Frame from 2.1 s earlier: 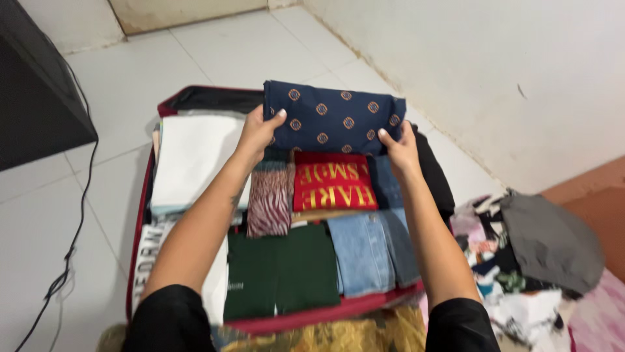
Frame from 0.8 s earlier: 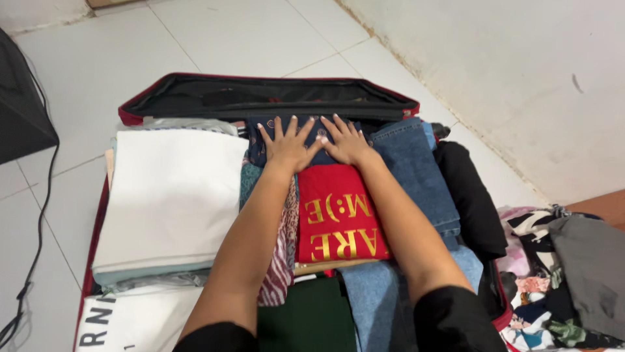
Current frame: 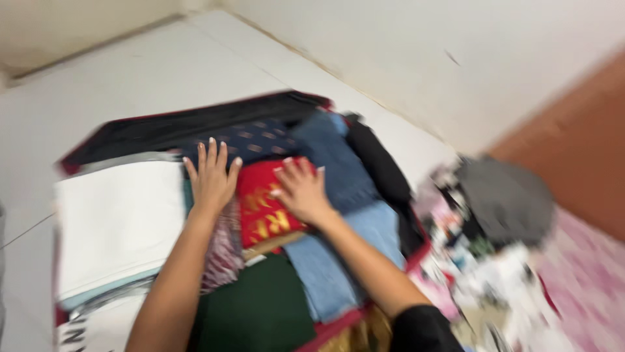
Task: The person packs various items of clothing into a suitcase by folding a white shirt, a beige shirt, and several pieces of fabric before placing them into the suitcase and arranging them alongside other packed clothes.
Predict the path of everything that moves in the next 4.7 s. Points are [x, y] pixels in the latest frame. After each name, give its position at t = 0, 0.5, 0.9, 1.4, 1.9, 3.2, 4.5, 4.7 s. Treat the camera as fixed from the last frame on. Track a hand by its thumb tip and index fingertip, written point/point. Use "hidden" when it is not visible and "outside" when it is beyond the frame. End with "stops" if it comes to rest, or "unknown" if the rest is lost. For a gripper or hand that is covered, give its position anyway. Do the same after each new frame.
left hand: [237, 165]/[222, 148] [280, 229]/[268, 205] [338, 289]/[331, 255] [345, 310]/[336, 264] [343, 311]/[332, 261] outside/[404, 333] outside/[213, 310] outside/[171, 337]
right hand: [277, 196]/[281, 173] [307, 250]/[317, 220] [326, 302]/[341, 273] [361, 325]/[383, 295] [472, 342]/[490, 323] outside [325, 322]/[316, 293] [318, 314]/[298, 289]

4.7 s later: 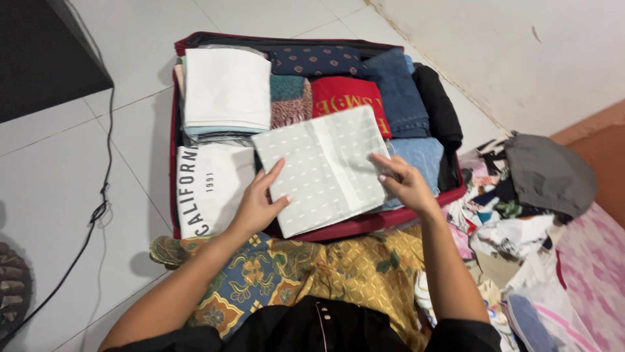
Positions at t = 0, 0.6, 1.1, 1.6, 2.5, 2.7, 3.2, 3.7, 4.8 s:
light grey dotted cloth: [324, 169] [209, 69] [214, 68] [246, 76] [249, 81] stops
white cloth with blue embroidered flowers: [430, 298] [430, 298] [430, 298] [430, 298] [430, 298] [430, 298] [487, 287] [459, 232] [407, 179]
left hand: [289, 200]/[282, 158] [224, 106]/[187, 97] [199, 105]/[178, 91] [225, 109]/[207, 84] [369, 176]/[378, 146] [395, 211]/[412, 187] [398, 224]/[408, 196] [422, 243]/[432, 214] [379, 170]/[394, 119]
right hand: [382, 182]/[372, 158] [250, 141]/[238, 104] [255, 101]/[247, 92] [262, 158]/[265, 125] [365, 212]/[388, 188] [420, 251]/[450, 232] [519, 291]/[519, 283] [519, 250]/[524, 230] [483, 190]/[487, 181]

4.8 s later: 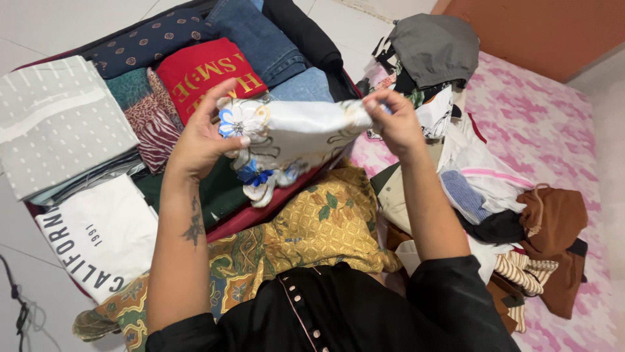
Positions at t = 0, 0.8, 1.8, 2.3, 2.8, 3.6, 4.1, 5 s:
white cloth with blue embroidered flowers: [293, 137] [260, 130] [101, 196] outside [14, 119] [12, 121] [53, 101] hidden
left hand: [245, 149]/[232, 88] [185, 121]/[180, 109] outside [27, 165]/[28, 152] [103, 140]/[91, 139] [96, 168]/[23, 151] [93, 126]/[32, 116] [297, 156]/[289, 119]
right hand: [362, 112]/[362, 101] [344, 95]/[349, 85] [184, 106]/[173, 97] [0, 28]/[4, 36] [74, 74]/[62, 58] [89, 150]/[95, 114] [314, 120]/[305, 98] [383, 223]/[398, 189]

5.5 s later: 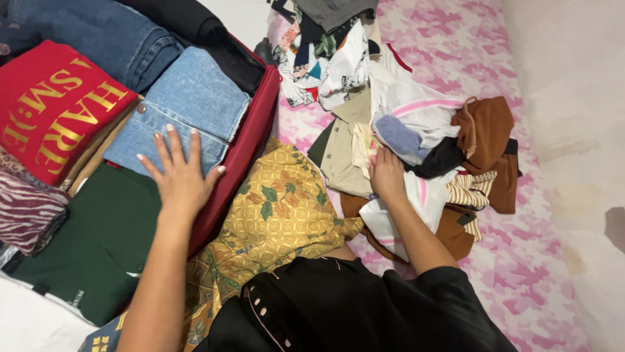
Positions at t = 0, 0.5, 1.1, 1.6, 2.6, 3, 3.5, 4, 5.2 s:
cream cloth with pink roses: [366, 149] [376, 130] [428, 87] [348, 181] [185, 213] [166, 232] [139, 261] [89, 260] outside
white shirt with red collar: [389, 66] [389, 66] [406, 120] [343, 114] [347, 167] [345, 180] stops
left hand: [225, 170]/[194, 129] [311, 184]/[302, 142] [316, 173]/[306, 153] [308, 201]/[301, 192] [113, 163]/[117, 151] [65, 214]/[85, 188] [13, 249]/[25, 230] outside unknown
right hand: [368, 164]/[379, 146] [393, 147]/[392, 141] [435, 126]/[430, 123] [314, 216]/[307, 206] [297, 160]/[288, 148] [247, 185]/[247, 175] [244, 183]/[248, 181] [250, 145]/[243, 133] [202, 46]/[176, 31]

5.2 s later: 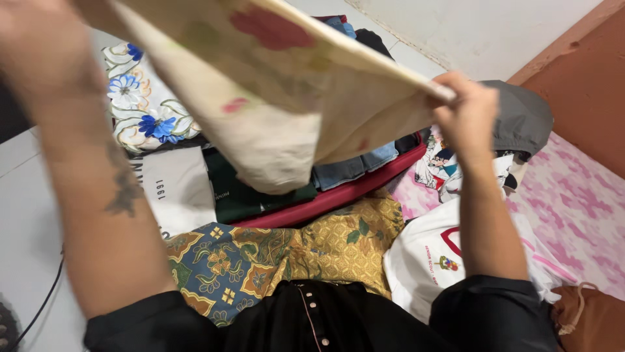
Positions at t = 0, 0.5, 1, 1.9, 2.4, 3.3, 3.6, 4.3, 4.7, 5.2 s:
cream cloth with pink roses: [283, 88] [319, 99] outside [283, 136] [278, 120] [279, 120] [303, 142] [304, 173] [342, 178] [320, 174]
right hand: [437, 101]/[432, 86] [497, 51]/[491, 40] [514, 10]/[514, 9] [417, 124]/[416, 119] [377, 83]/[381, 85] [381, 145]/[398, 131] [407, 157]/[410, 154] [374, 184]/[361, 165] [435, 152]/[379, 133] [408, 124]/[324, 117]

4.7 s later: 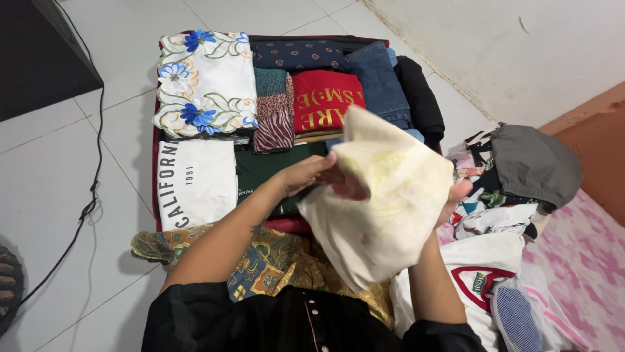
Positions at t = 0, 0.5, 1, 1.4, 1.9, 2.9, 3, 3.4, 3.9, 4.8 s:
cream cloth with pink roses: [379, 196] [370, 189] [312, 186] [280, 120] [222, 146] [201, 62] [209, 66] [220, 53] [220, 53] hidden
white shirt with red collar: [471, 284] [471, 284] [471, 284] [471, 284] [471, 284] [471, 284] [471, 284] [471, 284] [471, 284] [505, 269]
left hand: [332, 153]/[350, 172] [272, 168]/[354, 177] [267, 173]/[289, 141] [231, 126]/[233, 89] [181, 80]/[188, 66] [168, 108]/[153, 100] [174, 114]/[148, 97] [292, 128]/[281, 87] [428, 222]/[451, 195] [404, 268]/[415, 238]
right hand: [470, 186]/[418, 158] [456, 155]/[376, 135] [374, 158]/[359, 145] [357, 124]/[372, 103] [297, 94]/[300, 79] [259, 114]/[256, 108] [264, 122]/[261, 113] [322, 157]/[341, 126] [420, 258]/[454, 236] [483, 247]/[505, 250]

